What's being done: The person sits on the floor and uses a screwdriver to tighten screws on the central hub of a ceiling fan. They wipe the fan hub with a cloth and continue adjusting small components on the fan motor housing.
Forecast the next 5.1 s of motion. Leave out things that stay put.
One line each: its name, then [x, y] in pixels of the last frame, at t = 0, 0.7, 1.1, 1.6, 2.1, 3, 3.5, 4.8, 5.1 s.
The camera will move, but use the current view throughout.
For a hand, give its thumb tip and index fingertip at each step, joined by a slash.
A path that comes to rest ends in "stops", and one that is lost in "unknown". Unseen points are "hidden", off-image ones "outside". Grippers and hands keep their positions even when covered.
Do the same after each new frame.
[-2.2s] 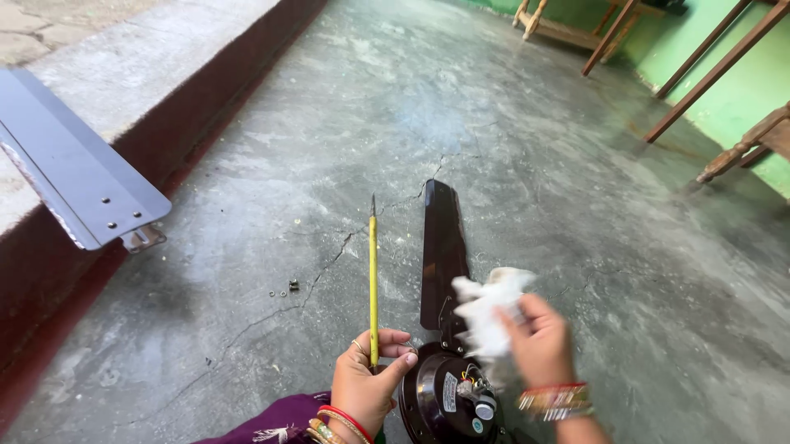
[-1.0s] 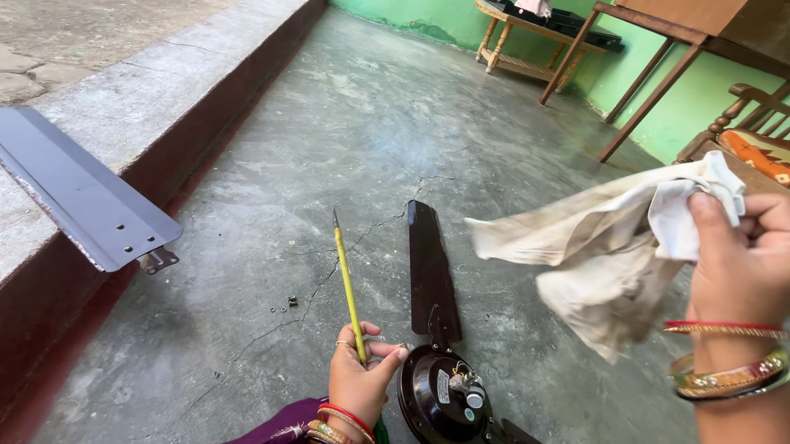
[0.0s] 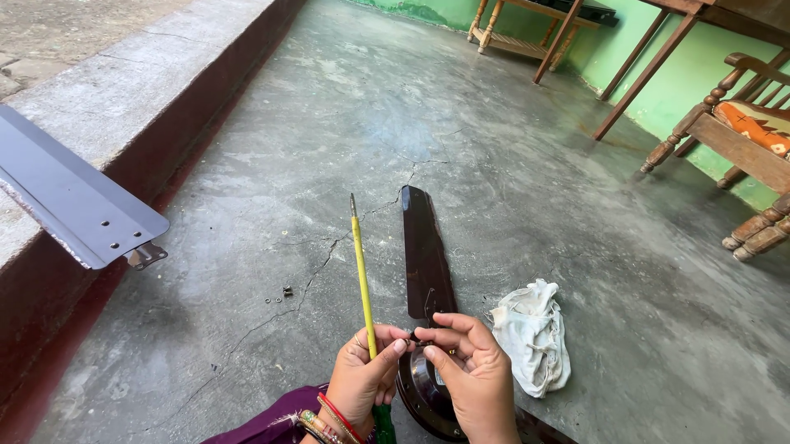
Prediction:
right hand: [429, 349]/[436, 318] [422, 352]/[432, 317] [422, 355]/[435, 312] [422, 353]/[426, 339] [418, 349]/[423, 343] [408, 343]/[414, 338] [407, 346]/[415, 337] [414, 349]/[418, 342] [415, 350]/[421, 343]

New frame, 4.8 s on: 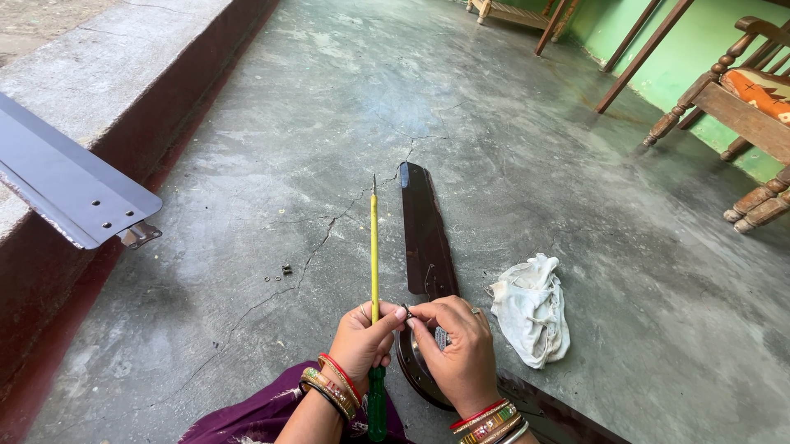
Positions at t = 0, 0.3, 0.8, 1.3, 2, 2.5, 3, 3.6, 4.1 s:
yellow screwdriver with green handle: [375, 306] [375, 307] [352, 317] [351, 313] [353, 314] [354, 312] [358, 327] [380, 339] [381, 339]
small metal screw: [406, 311] [408, 312] [422, 319] hidden hidden hidden hidden hidden hidden
dark brown ceiling fan: [426, 368] [426, 368] [426, 368] [426, 368] [426, 368] [426, 368] [426, 368] [426, 350] [428, 352]
left hand: [401, 308]/[399, 321] [402, 307]/[401, 323] [364, 306]/[376, 313] [363, 307]/[375, 313] [365, 311]/[376, 313] [362, 311]/[377, 312] [375, 319]/[376, 323] [400, 341]/[393, 342] [401, 340]/[394, 342]

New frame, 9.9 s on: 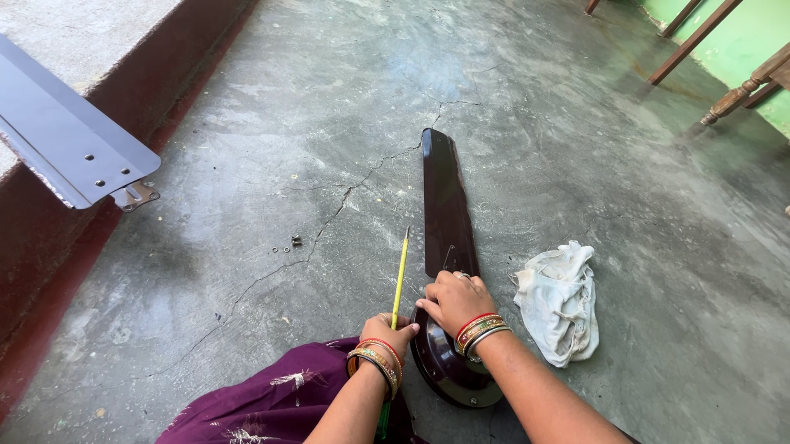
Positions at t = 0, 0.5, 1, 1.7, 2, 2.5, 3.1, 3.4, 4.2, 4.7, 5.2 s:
yellow screwdriver with green handle: [394, 324] [394, 326] [394, 326] [398, 301] [451, 309] [530, 337] [547, 340] [544, 332] [544, 331] [541, 325] [532, 306]
dark brown ceiling fan: [456, 353] [456, 354] [456, 354] [468, 345] [459, 354] [472, 353] stops
left hand: [417, 326]/[408, 327] [417, 327]/[409, 328] [419, 327]/[410, 328] [396, 292]/[412, 298] [409, 291]/[421, 292] [430, 359]/[403, 313] [429, 359]/[405, 317] stops
right hand: [421, 306]/[431, 303] [421, 301]/[431, 301] [417, 303]/[429, 303] [421, 396]/[435, 349] [475, 366]/[472, 331] [586, 372]/[575, 351] [605, 373]/[588, 347] [604, 360]/[583, 330] [599, 349]/[586, 336] [602, 359]/[588, 319] [594, 324]/[568, 296]

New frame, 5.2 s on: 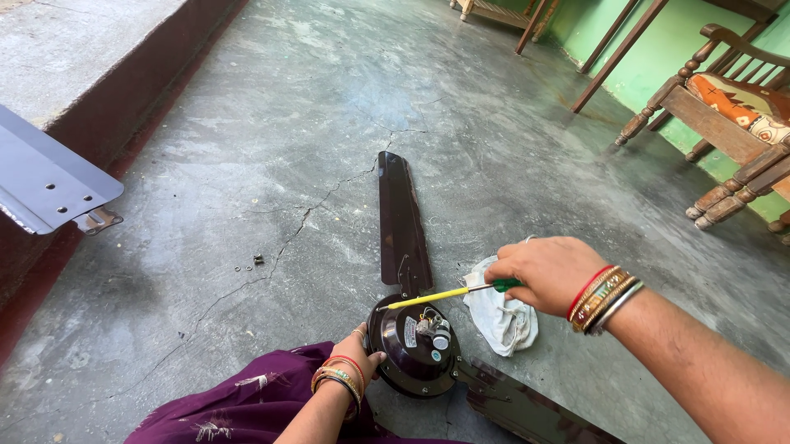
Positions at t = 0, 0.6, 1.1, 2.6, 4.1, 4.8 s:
yellow screwdriver with green handle: [459, 291] [450, 284] [449, 283] [439, 276] [435, 270] [436, 265]
right hand: [506, 300]/[487, 280] [488, 285]/[477, 273] [498, 286]/[470, 274] [477, 259]/[483, 259] [474, 244]/[481, 247] [474, 239]/[481, 242]

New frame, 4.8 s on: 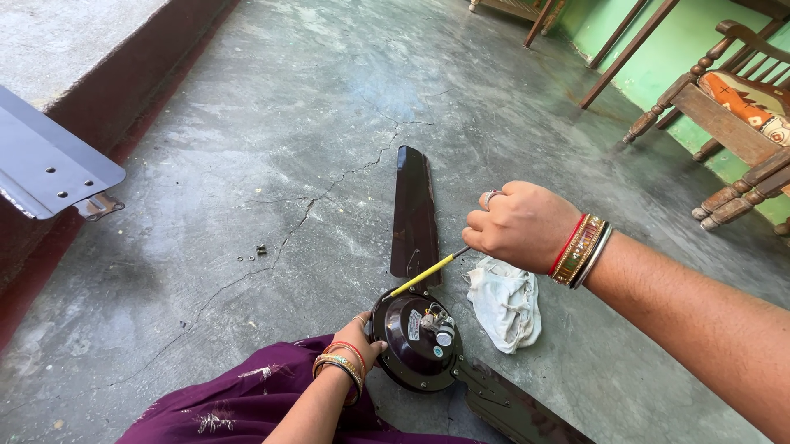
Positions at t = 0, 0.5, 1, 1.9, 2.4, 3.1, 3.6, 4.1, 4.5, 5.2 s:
yellow screwdriver with green handle: [447, 260] [443, 265] [428, 267] [435, 267] [434, 272] [428, 272] [467, 270] [461, 270] [461, 263] [455, 263]
left hand: [383, 347]/[368, 311] [381, 350]/[366, 316] [384, 352]/[366, 324] [387, 350]/[371, 325] [386, 349]/[373, 327] [388, 349]/[374, 323] [386, 352]/[370, 313] stops
right hand: [487, 234]/[495, 237] [478, 242]/[488, 244] [452, 245]/[461, 249] [473, 249]/[464, 249] [465, 275]/[463, 260] [463, 267]/[457, 252] [501, 272]/[496, 258] [503, 270]/[490, 258] [502, 264]/[489, 251] [499, 254]/[481, 249]

